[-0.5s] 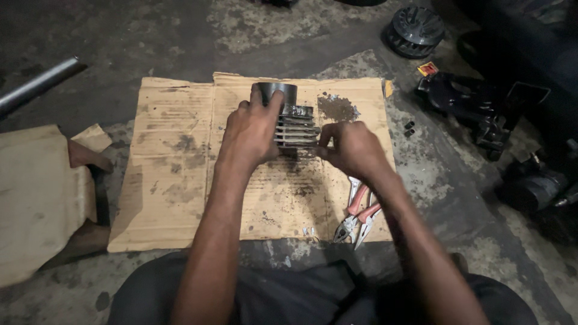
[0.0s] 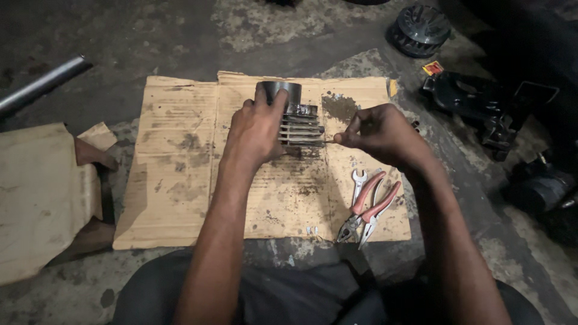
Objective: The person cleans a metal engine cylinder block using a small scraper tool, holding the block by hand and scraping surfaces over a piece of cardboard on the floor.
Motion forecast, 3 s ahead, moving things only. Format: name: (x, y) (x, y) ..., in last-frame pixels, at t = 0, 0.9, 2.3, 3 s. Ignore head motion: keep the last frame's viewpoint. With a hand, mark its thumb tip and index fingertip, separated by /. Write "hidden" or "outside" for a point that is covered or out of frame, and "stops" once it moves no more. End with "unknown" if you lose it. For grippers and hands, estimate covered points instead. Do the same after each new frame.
finned metal engine cylinder block: (289, 120) (290, 119) (292, 97) (295, 100)
small metal scraper tool: (326, 142) (320, 142) (342, 109) (326, 112)
left hand: (273, 146)/(280, 90) (278, 151)/(281, 87) (283, 134)/(285, 79) (290, 130)/(286, 67)
right hand: (338, 143)/(351, 145) (328, 138)/(342, 146) (344, 115)/(347, 105) (327, 117)/(324, 130)

